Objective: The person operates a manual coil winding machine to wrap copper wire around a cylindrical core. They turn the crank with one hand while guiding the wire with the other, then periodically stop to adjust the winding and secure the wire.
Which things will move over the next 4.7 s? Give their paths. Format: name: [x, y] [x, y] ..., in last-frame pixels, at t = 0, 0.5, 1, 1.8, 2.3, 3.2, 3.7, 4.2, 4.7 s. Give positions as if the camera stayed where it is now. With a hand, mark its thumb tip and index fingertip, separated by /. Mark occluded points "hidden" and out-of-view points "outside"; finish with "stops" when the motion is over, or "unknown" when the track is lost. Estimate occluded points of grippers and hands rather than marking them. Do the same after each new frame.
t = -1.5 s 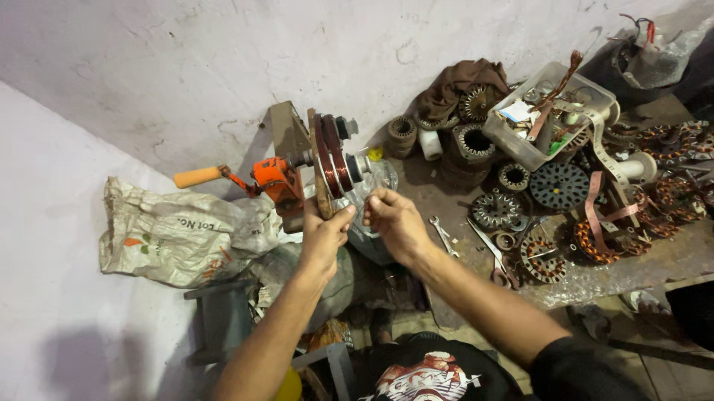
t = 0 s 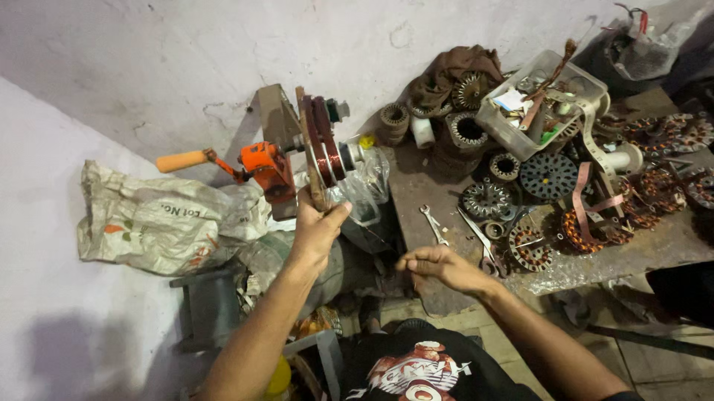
orange winder crank with wooden handle: [183, 160] [183, 160] [183, 160] [183, 160] [183, 160] [194, 124] [201, 132] [215, 132] [209, 139]
wooden winding former with copper coils: [320, 145] [317, 146] [317, 147] [321, 137] [317, 142] [325, 135] [326, 134] [332, 135] [322, 144]
thin copper wire strand: [385, 247] [365, 242] [331, 202] [341, 199] [352, 230] [363, 211] [364, 227] [366, 211] [352, 200]
left hand: [347, 202]/[326, 188] [349, 211]/[327, 191] [347, 221]/[327, 190] [319, 185]/[342, 197] [317, 186]/[336, 215] [229, 112]/[214, 117] [228, 125]/[222, 130] [248, 129]/[234, 136] [237, 115]/[231, 118]
right hand: [402, 267]/[396, 265] [396, 272]/[382, 252] [334, 202]/[333, 202] [348, 205]/[344, 195] [364, 242]/[360, 233] [375, 235]/[367, 216] [377, 251]/[370, 230] [377, 234]/[369, 212] [365, 221]/[356, 201]

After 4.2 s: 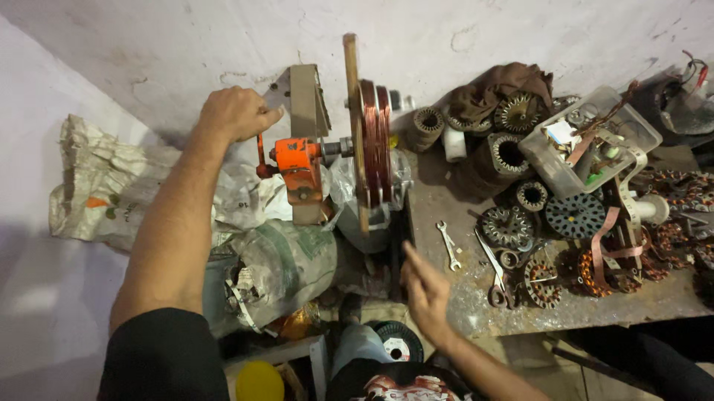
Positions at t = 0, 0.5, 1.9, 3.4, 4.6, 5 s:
orange winder crank with wooden handle: [239, 110] [241, 126] stops
wooden winding former with copper coils: [369, 139] [372, 159] [370, 157] [371, 154] [375, 160] [376, 163]
thin copper wire strand: [402, 238] [391, 226] [397, 222] [396, 217] [389, 272] [383, 252]
left hand: [279, 115]/[259, 119] [283, 108]/[274, 108] [388, 212]/[382, 195] [389, 215]/[386, 197] [392, 209]/[385, 201] [394, 212]/[388, 203]
right hand: [409, 266]/[406, 241] [401, 252]/[395, 227] [396, 236]/[411, 217] [390, 235]/[401, 218] [399, 286]/[391, 274] [389, 264]/[386, 257]

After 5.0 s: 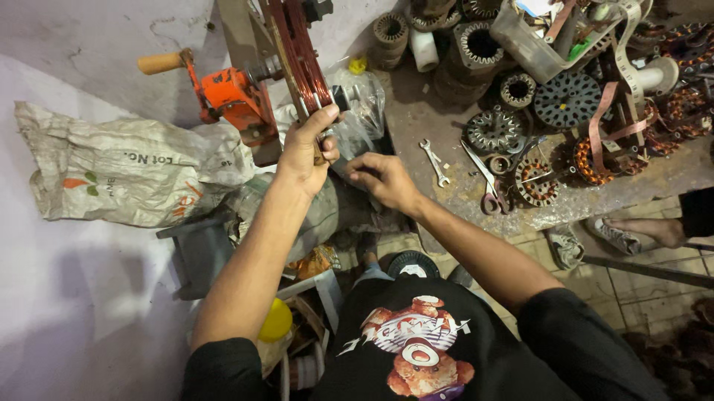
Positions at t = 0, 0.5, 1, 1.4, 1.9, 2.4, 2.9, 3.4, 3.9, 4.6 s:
wooden winding former with copper coils: [298, 60] [295, 62] [295, 60] [297, 53] [289, 51] [287, 46] [288, 43] [290, 45] [287, 48] [294, 60]
thin copper wire strand: [345, 165] [330, 170] [389, 199] [340, 182] [341, 177] [348, 157] [357, 156] [359, 158] [357, 132] [336, 168]
right hand: [353, 176]/[349, 169] [337, 178]/[331, 176] [402, 202]/[395, 190] [348, 189]/[340, 180] [361, 189]/[358, 186] [377, 138]/[374, 145] [375, 160]/[370, 147] [376, 163]/[377, 157] [373, 124]/[364, 127] [377, 224]/[366, 195]

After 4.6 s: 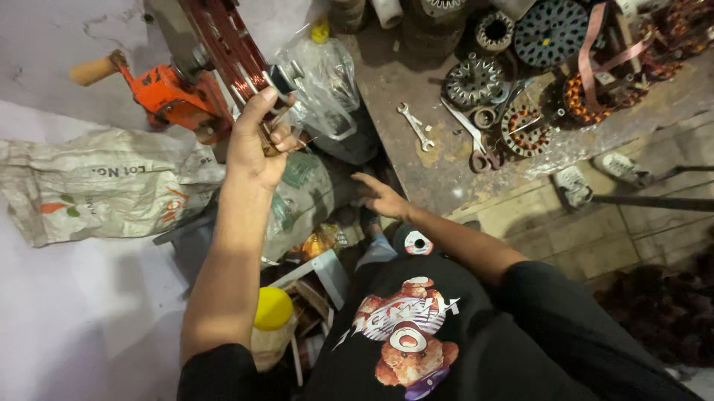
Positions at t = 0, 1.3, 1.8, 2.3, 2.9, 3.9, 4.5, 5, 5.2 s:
wooden winding former with copper coils: [229, 50] [221, 22] [220, 28] [224, 29] [223, 30] [222, 40] [222, 38] [226, 37] [228, 45]
thin copper wire strand: [318, 153] [290, 154] [293, 117] [338, 191] [393, 205] [371, 191] [355, 175] [388, 194] [396, 190]
left hand: [268, 97]/[270, 96] [266, 89]/[274, 84] [263, 90]/[278, 91] [260, 89]/[277, 91] [258, 81]/[264, 92] [262, 91]/[269, 100] stops
right hand: [369, 204]/[353, 176] [300, 159]/[293, 167] [306, 122]/[303, 126] [354, 190]/[354, 175] [499, 236]/[490, 254] [458, 283]/[467, 230] [655, 240]/[610, 228] [428, 196]/[414, 220] [415, 186]/[408, 198]

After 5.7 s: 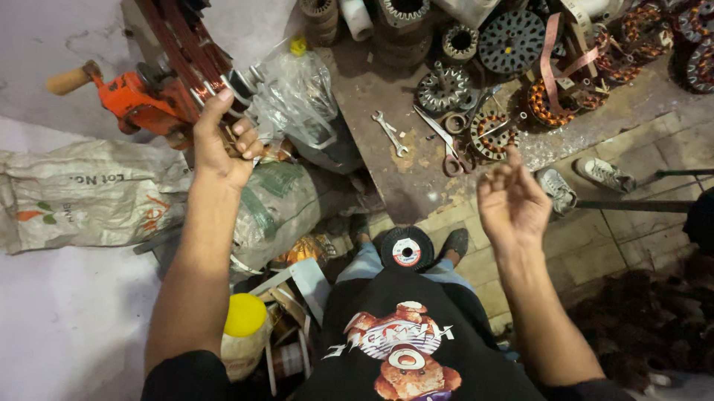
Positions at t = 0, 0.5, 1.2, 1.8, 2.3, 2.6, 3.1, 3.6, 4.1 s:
wooden winding former with copper coils: [187, 53] [186, 59] [179, 54] [182, 44] [171, 43] [163, 39] [155, 37] [153, 38] [145, 37]
thin copper wire strand: [374, 163] [355, 220] [330, 188] [341, 212] [281, 172] [284, 167] [276, 133] [277, 161] [258, 110]
left hand: [222, 93]/[231, 109] [225, 100]/[229, 111] [223, 102]/[234, 113] [221, 98]/[230, 111] [219, 94]/[223, 109] [212, 91]/[217, 105] stops
right hand: [521, 169]/[516, 155] [474, 305]/[447, 275] [469, 278]/[449, 248] [417, 279]/[398, 257] [296, 184]/[288, 177] [303, 176]/[298, 171] [287, 108]/[284, 111] [293, 165]/[291, 160] [283, 122]/[271, 100]

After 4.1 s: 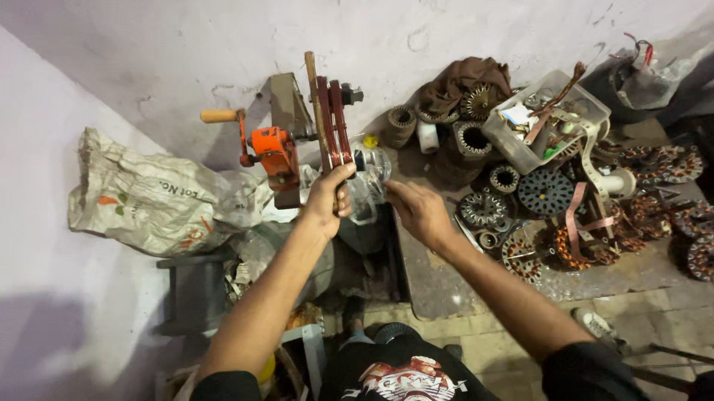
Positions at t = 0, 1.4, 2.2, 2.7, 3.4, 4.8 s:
thin copper wire strand: [376, 187] [375, 205] [377, 207] [378, 204] [388, 235] [395, 257]
right hand: [390, 200]/[388, 184] [385, 209]/[384, 210] [390, 221]/[384, 207] [397, 213]/[388, 203] [408, 247]/[403, 244] [411, 277]/[404, 263]

